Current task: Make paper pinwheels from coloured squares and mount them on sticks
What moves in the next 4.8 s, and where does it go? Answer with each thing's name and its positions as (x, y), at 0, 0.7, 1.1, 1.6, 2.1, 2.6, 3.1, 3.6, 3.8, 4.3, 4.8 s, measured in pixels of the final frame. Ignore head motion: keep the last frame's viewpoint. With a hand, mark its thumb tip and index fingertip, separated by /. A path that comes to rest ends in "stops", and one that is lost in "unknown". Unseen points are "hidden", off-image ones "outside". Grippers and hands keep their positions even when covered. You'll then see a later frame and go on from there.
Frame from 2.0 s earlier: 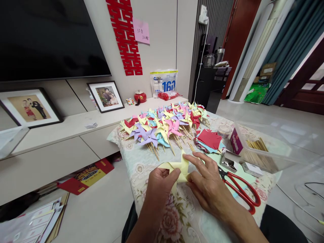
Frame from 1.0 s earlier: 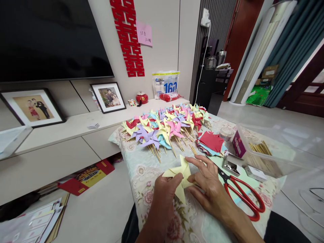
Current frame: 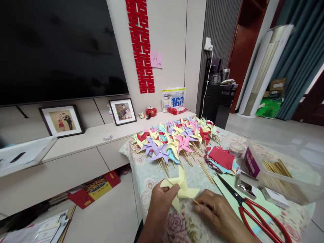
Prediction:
yellow paper pinwheel on a stick: (180, 186) (179, 162) (166, 154) (164, 155) stops
left hand: (181, 184)/(181, 181) (170, 191)/(167, 187) (171, 196)/(168, 189) (171, 197)/(169, 190) (172, 197)/(169, 190) (172, 197)/(170, 191) (172, 198)/(170, 191) (172, 195)/(169, 190) (174, 195)/(170, 189) (199, 180)/(199, 173) (198, 183)/(200, 176)
right hand: (195, 204)/(196, 212) (184, 186)/(186, 192) (170, 173)/(170, 178) (169, 172)/(169, 176) (170, 175)/(169, 178) (170, 175)/(170, 178) (170, 176)/(169, 175) (187, 184)/(183, 182) (203, 190)/(198, 189) (224, 160)/(221, 159) (220, 163)/(218, 159)

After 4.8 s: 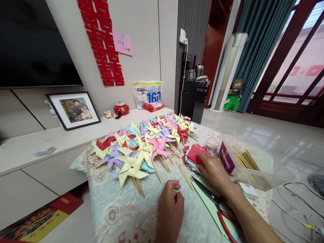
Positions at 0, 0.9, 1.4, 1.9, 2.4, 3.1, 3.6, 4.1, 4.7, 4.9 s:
red paper square: (198, 154) (201, 154) (206, 149) (195, 165) (185, 190) (177, 228) (180, 213) stops
left hand: (177, 194)/(179, 185) (177, 195)/(179, 185) (177, 194)/(179, 185) (177, 190)/(175, 183) (180, 191)/(175, 181) outside/(169, 213) (171, 219)/(173, 204) (169, 212)/(171, 202) (176, 222)/(181, 218) (173, 232)/(183, 220)
right hand: (199, 164)/(197, 159) (207, 160)/(201, 151) (212, 153)/(211, 146) (205, 169)/(203, 165) (194, 188)/(192, 186) (194, 229)/(184, 236) (191, 214)/(183, 192) (192, 212)/(182, 198) (198, 213)/(194, 220) (199, 212)/(191, 217)

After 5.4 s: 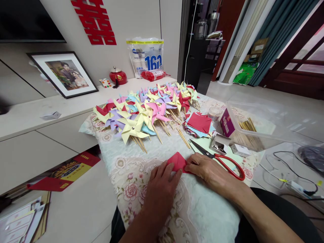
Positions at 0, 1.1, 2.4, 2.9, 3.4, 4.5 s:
red paper square: (177, 162) (175, 165) (172, 171) (169, 172) (168, 170) (166, 168)
left hand: (171, 178)/(181, 169) (163, 189)/(172, 176) (166, 180)/(170, 178) (162, 181)/(159, 161) (168, 190)/(171, 176) (169, 191)/(171, 177)
right hand: (192, 169)/(186, 176) (188, 169)/(179, 156) (178, 181)/(172, 165) (177, 167)/(169, 161) (177, 167)/(168, 163) (177, 179)/(168, 174)

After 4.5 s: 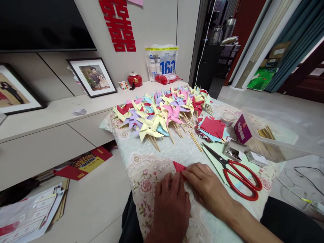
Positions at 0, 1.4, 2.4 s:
red paper square: (179, 167) (187, 181) (173, 224)
left hand: (182, 190)/(183, 177) (170, 202)/(165, 182) (174, 218)/(170, 216)
right hand: (190, 179)/(181, 174) (201, 188)/(199, 193) (248, 187)/(237, 172)

